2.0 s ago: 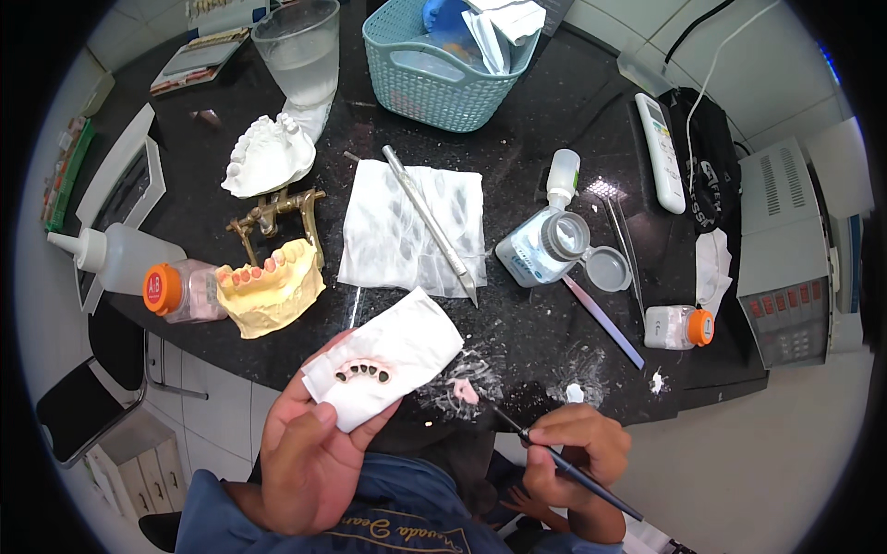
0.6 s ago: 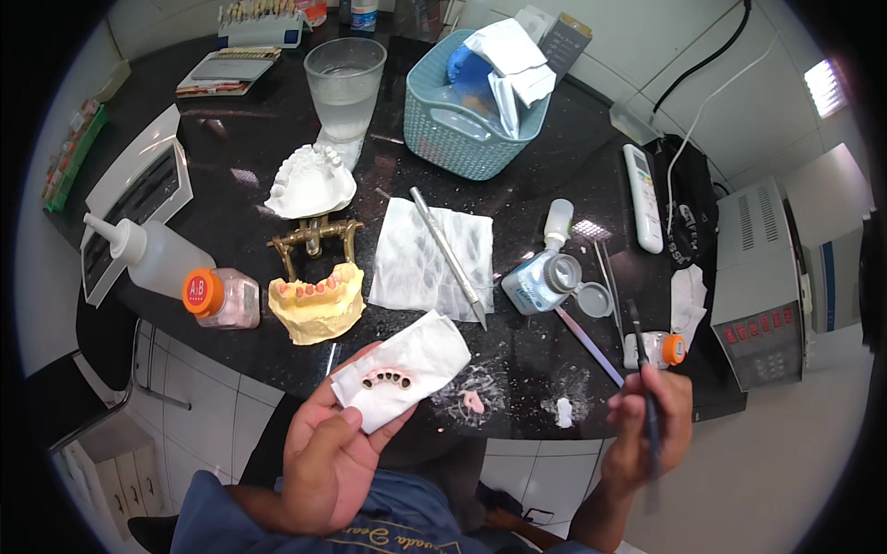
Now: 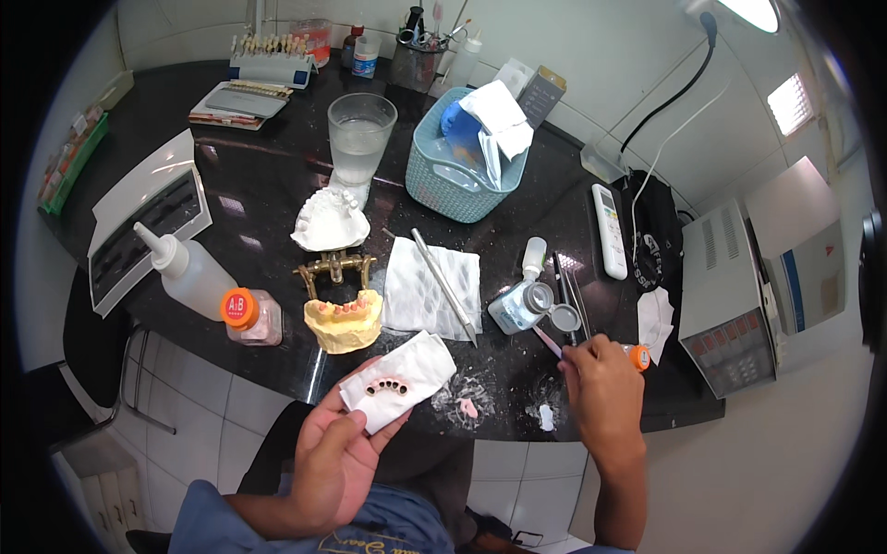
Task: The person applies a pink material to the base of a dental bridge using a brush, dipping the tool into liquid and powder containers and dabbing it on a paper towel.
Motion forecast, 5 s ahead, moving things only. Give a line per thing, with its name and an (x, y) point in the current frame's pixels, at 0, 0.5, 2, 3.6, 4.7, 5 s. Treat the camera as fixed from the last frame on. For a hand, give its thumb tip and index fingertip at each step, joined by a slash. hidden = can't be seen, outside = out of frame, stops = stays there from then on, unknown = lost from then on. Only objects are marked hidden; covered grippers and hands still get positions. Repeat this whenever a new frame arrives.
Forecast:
pink-purple spatula: (552, 345) (602, 316) (495, 134) (508, 425) (478, 439) (483, 435)
right hand: (571, 358)/(576, 345) (628, 325)/(633, 322) (555, 160)/(539, 144) (533, 442)/(534, 425) (488, 466)/(492, 442) (491, 463)/(493, 439)

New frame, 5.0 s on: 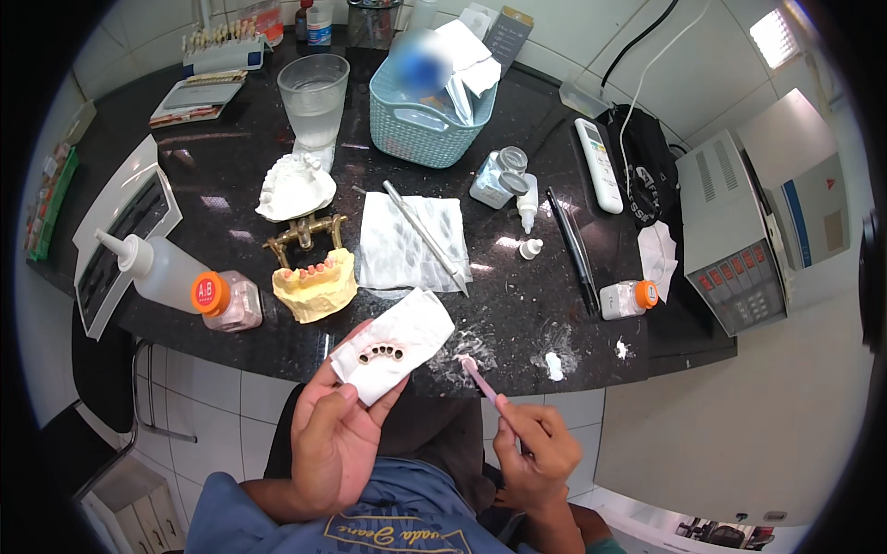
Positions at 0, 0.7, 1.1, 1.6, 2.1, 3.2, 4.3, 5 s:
dark blue brush: (571, 249) (571, 249) (571, 249) (571, 249) (555, 221) (689, 154) (465, 257) (504, 310)
folded white tissue: (395, 343) (394, 344) (394, 345) (389, 350) (382, 348) (393, 349) (378, 354) (378, 351)
dental bridge: (380, 352) (380, 352) (380, 352) (375, 358) (366, 357) (381, 359) (367, 364) (368, 363)
pink-purple spatula: (489, 393) (483, 388) (486, 395) (523, 269) stops
right hand: (503, 422)/(502, 396) (504, 420)/(495, 394) (499, 423)/(497, 398) (569, 297)/(575, 277) (574, 254)/(579, 254) (659, 144)/(658, 143) (443, 252)/(455, 241) (483, 300)/(486, 287)

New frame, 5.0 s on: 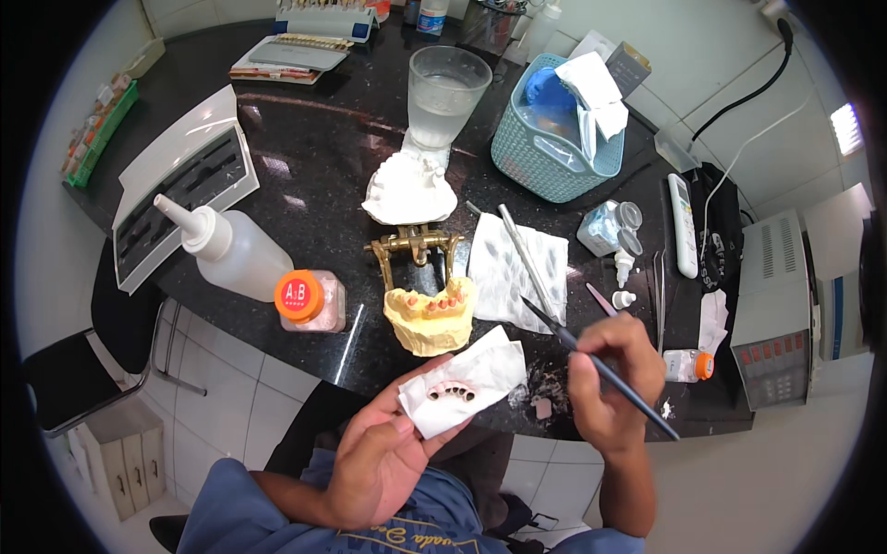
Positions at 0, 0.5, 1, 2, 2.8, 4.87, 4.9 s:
dark blue brush: (600, 367) (586, 452) (571, 452) (561, 444) (568, 447) (619, 450) (618, 450)
folded white tissue: (464, 381) (478, 386) (489, 394) (486, 399) (482, 399) (481, 372) (481, 373)
dental bridge: (450, 391) (462, 393) (473, 393) (472, 402) (468, 405) (469, 386) (469, 386)
left hand: (414, 420)/(439, 360) (429, 419)/(457, 366) (450, 403)/(468, 367) (444, 407)/(475, 373) (442, 422)/(471, 373) (437, 423)/(440, 355) (437, 424)/(441, 357)
right hand: (577, 350)/(583, 339) (562, 457)/(568, 433) (528, 456)/(560, 442) (526, 451)/(549, 437) (524, 458)/(547, 443) (577, 441)/(590, 433) (577, 441)/(590, 433)

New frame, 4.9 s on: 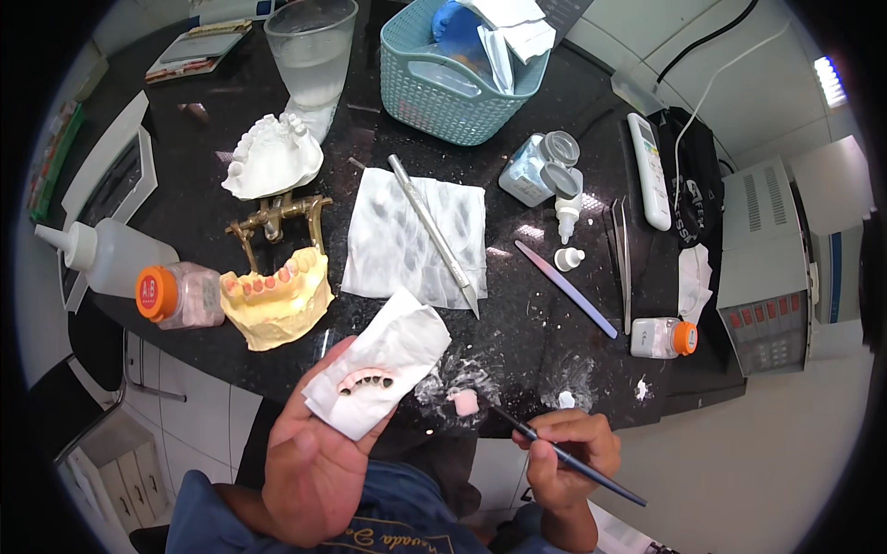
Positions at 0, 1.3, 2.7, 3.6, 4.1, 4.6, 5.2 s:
dark blue brush: (568, 458) (512, 453) hidden (517, 451) stops
folded white tissue: (380, 363) (394, 377) stops
dental bridge: (366, 379) (381, 390) stops
left hand: (310, 430)/(345, 344) (344, 420)/(390, 355) (354, 426)/(395, 353) (354, 426)/(393, 355) unknown
right hand: (527, 437)/(542, 427) (478, 445)/(495, 434) unknown

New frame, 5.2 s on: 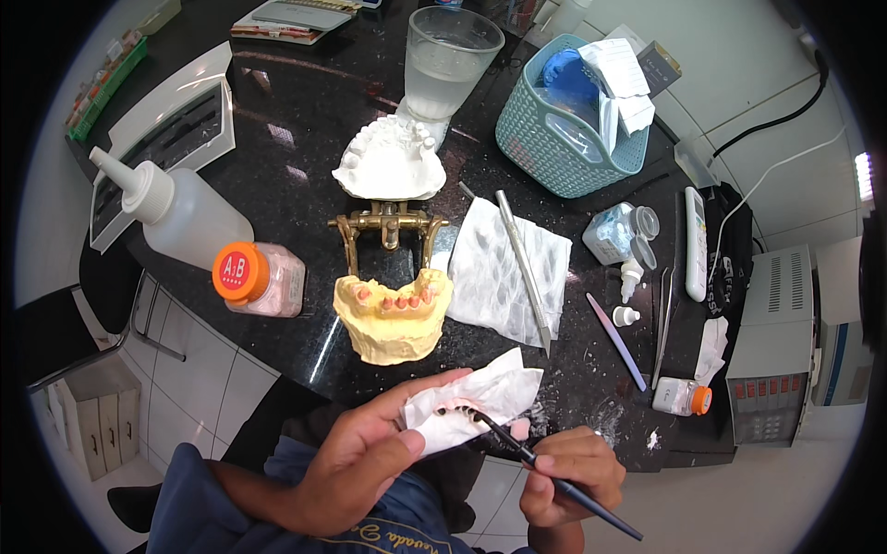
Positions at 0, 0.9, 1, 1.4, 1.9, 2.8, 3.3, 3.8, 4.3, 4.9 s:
dark blue brush: (559, 479) outside outside (612, 340) (622, 404) (604, 333) (748, 514) hidden (610, 448) (621, 439)
folded white tissue: (473, 402) (462, 411) (450, 412) (427, 400) (453, 397) (510, 396) (492, 364) (493, 376) (486, 373) (483, 376)
dental bridge: (459, 409) (446, 419) (436, 420) (411, 407) (438, 404) (508, 412) (494, 385) (494, 398) stops
left hand: (435, 441)/(463, 378) (405, 451)/(451, 376) (398, 454)/(443, 380) (367, 437)/(413, 372) (388, 437)/(432, 363) (468, 415)/(520, 378) (465, 409)/(516, 361) (480, 408)/(518, 371) (476, 405)/(508, 363) (476, 412)/(498, 374)
right hand: (526, 468)/(544, 455) outside (492, 7)/(514, 12) (583, 318)/(593, 297) (582, 381)/(588, 378) (539, 343)/(570, 338) unknown

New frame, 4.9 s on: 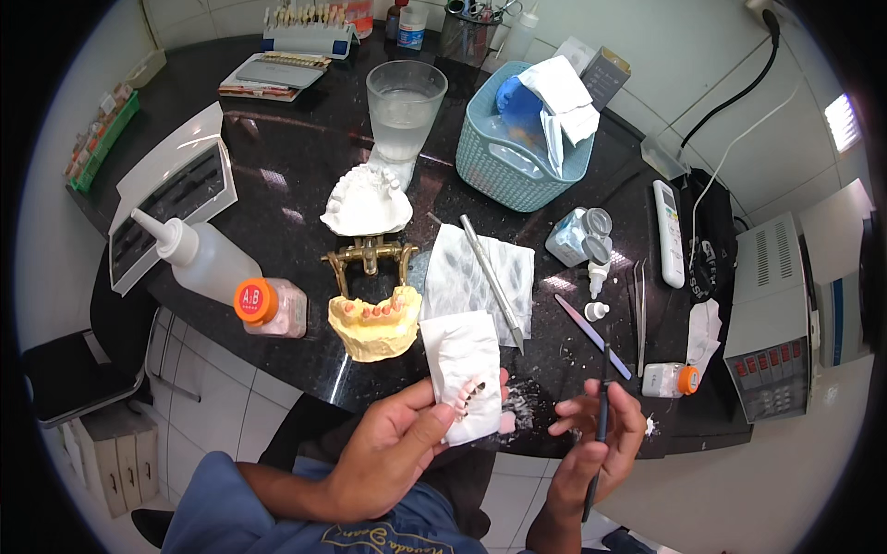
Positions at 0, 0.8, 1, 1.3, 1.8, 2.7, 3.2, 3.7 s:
dark blue brush: (600, 422) (587, 477) (587, 476) (587, 476) (570, 478) (510, 475) stops
folded white tissue: (463, 375) (446, 381) stops
dental bridge: (470, 396) (452, 403) (452, 404) (454, 403) stops
left hand: (456, 405)/(479, 374) (445, 415)/(461, 374) (442, 413)/(460, 375) unknown
right hand: (594, 449)/(608, 391) (545, 453)/(560, 446) (548, 452)/(562, 446) (549, 452)/(560, 446) (537, 471)/(558, 458) (496, 467)/(510, 457) stops

